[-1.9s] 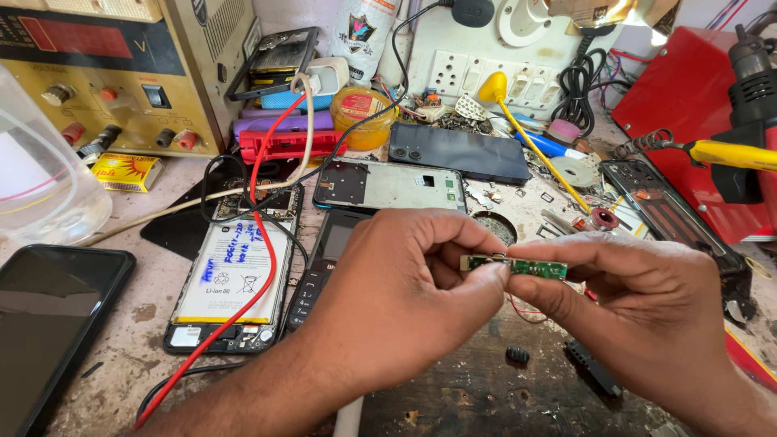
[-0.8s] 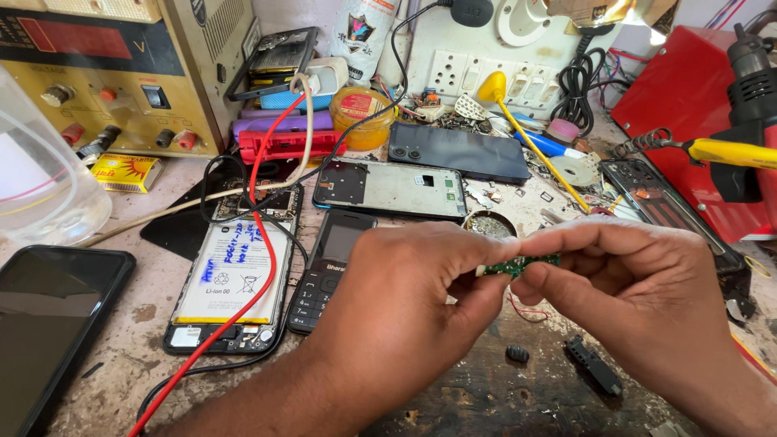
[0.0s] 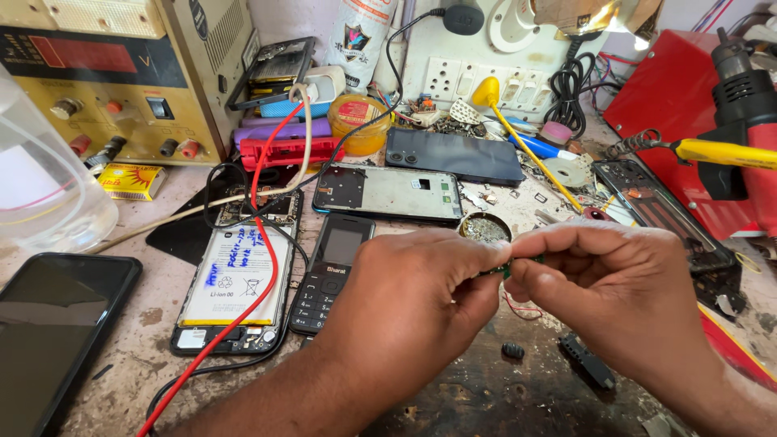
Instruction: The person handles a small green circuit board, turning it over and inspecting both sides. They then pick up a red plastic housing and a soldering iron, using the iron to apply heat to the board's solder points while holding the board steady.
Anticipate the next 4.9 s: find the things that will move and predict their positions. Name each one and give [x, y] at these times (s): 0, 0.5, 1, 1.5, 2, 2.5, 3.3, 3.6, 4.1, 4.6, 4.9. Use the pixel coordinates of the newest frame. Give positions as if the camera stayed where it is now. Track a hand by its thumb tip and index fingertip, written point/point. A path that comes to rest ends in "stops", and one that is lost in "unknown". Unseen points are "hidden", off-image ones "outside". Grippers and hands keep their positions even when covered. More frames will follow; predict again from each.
small green circuit board: [509, 266] [503, 265] [492, 250] [488, 237] [494, 243] [514, 247] [536, 254] [536, 254] [524, 256] stops
left hand: [492, 285]/[500, 258] [490, 283]/[495, 253] [481, 261]/[490, 235] [471, 247]/[482, 198] [477, 241]/[488, 194] [499, 270]/[516, 215] [508, 279]/[539, 234] [508, 283]/[541, 233] [506, 267]/[524, 233] stops
right hand: [524, 268]/[512, 252] [521, 270]/[510, 256] [518, 267]/[507, 242] [535, 254]/[496, 232] [515, 292]/[510, 205] [515, 296]/[533, 209] [519, 315]/[556, 218] [517, 311]/[556, 215] [512, 317]/[537, 212] stops

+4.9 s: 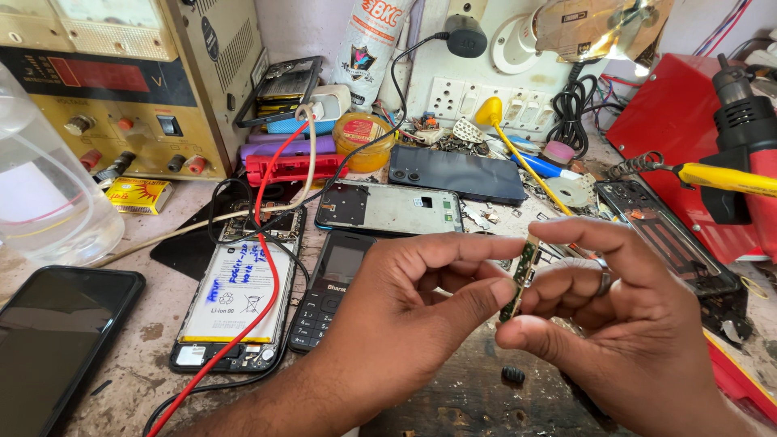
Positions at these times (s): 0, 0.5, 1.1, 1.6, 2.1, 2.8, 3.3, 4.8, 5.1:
small green circuit board: [521, 278] [516, 279] [518, 277] [515, 275] [510, 278] [505, 286] [513, 293] [504, 282] [501, 280]
left hand: [504, 293]/[520, 254] [500, 287]/[515, 264] [505, 289]/[517, 258] [498, 289]/[509, 249] [496, 285]/[504, 261] [490, 291]/[504, 268] [499, 299]/[518, 278] [495, 263]/[503, 270] [489, 254]/[499, 266]
right hand: [513, 337]/[539, 234] [507, 339]/[526, 233] [514, 336]/[532, 233] [519, 322]/[515, 232] [518, 322]/[509, 233] [536, 288]/[508, 244] [542, 282]/[516, 248] [519, 329]/[520, 255] [519, 329]/[515, 255]

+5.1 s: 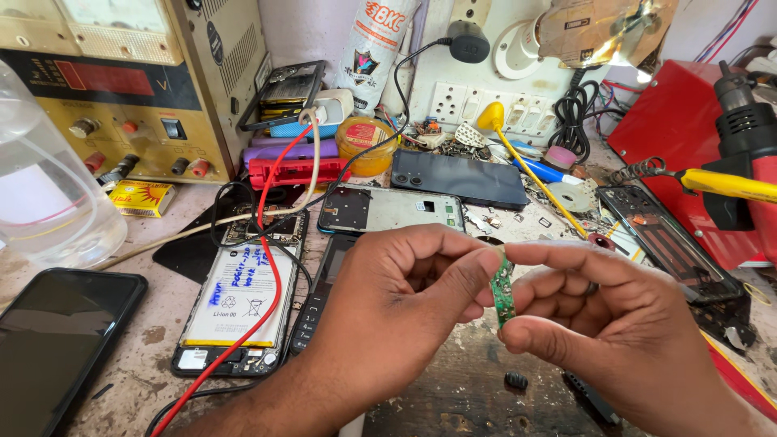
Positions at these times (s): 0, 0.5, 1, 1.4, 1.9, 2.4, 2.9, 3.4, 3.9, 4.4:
small green circuit board: [503, 285] [507, 277] [506, 276] [506, 273] [508, 266] [507, 264] [504, 255] stops
left hand: [491, 259]/[501, 271] [492, 278]/[503, 257] [491, 274]/[502, 249] [488, 279]/[504, 215] [496, 289]/[505, 210] [495, 296]/[512, 211] [491, 265]/[492, 209] [480, 250]/[477, 221] stops
right hand: [520, 334]/[517, 260] [522, 327]/[525, 251] [520, 335]/[515, 240] [520, 334]/[515, 244] [525, 325]/[516, 251] [525, 321]/[519, 249] [531, 309]/[530, 252] [543, 297]/[527, 267] [545, 293]/[523, 269] [543, 292]/[530, 268]

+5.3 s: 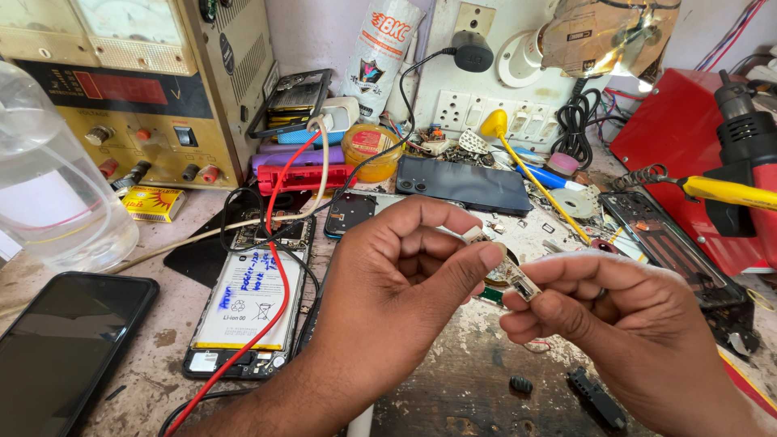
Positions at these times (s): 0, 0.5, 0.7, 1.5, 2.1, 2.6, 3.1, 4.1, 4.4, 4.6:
left hand: [488, 258]/[478, 234] [487, 258]/[484, 228] [486, 257]/[483, 231] [487, 257]/[485, 231] [474, 239]/[477, 240] [468, 239]/[469, 247] [465, 239]/[467, 246] [465, 232]/[483, 245] stops
right hand: [546, 297]/[536, 277] [547, 298]/[535, 274] [547, 295]/[541, 274] [549, 295]/[542, 274] [554, 286]/[536, 272] [557, 279]/[531, 270] [546, 296]/[526, 266] [555, 280]/[535, 250] stops

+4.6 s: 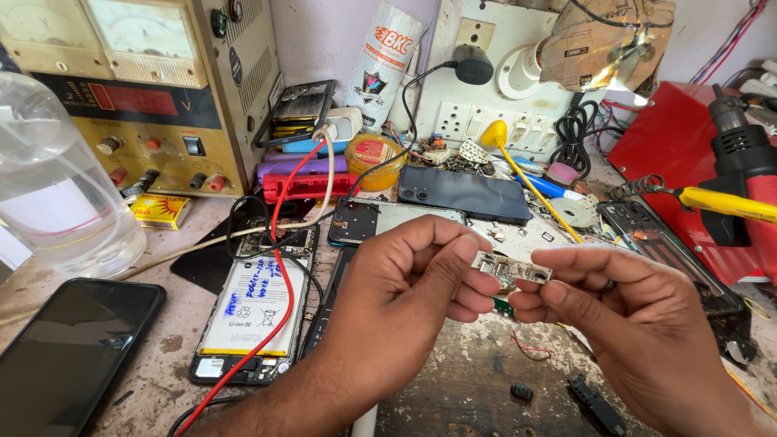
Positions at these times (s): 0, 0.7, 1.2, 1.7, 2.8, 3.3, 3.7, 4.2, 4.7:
small green circuit board: [514, 268] [521, 268] [520, 277] [529, 275] [545, 280] stops
left hand: [469, 246]/[486, 254] [481, 261]/[495, 262] [479, 266]/[499, 253] [494, 290]/[503, 280] [506, 308]/[521, 273] [508, 305]/[524, 276] [499, 294]/[520, 278] [501, 310]/[522, 283] [501, 304]/[523, 282]
right hand: [561, 291]/[539, 262] [565, 280]/[539, 257] [563, 284]/[543, 259] [571, 268]/[548, 247] [578, 278]/[565, 239] [580, 272]/[561, 242] [588, 270]/[568, 249] [582, 269]/[565, 250] [584, 270]/[562, 264]

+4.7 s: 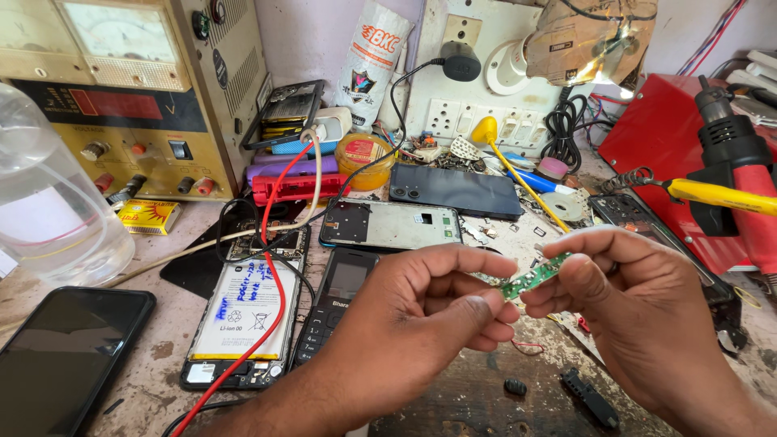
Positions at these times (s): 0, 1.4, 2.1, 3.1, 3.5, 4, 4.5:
left hand: [490, 300]/[512, 277] [499, 306]/[521, 285] [491, 299]/[506, 276] [481, 282]/[500, 271] [481, 285]/[500, 272] [483, 289]/[498, 275] [498, 306]/[506, 283]
right hand: [574, 263]/[552, 258] [576, 268]/[555, 249] [573, 263]/[558, 246] [576, 262]/[555, 246] [574, 265]/[556, 248] [577, 270]/[560, 252] [576, 268]/[565, 249]

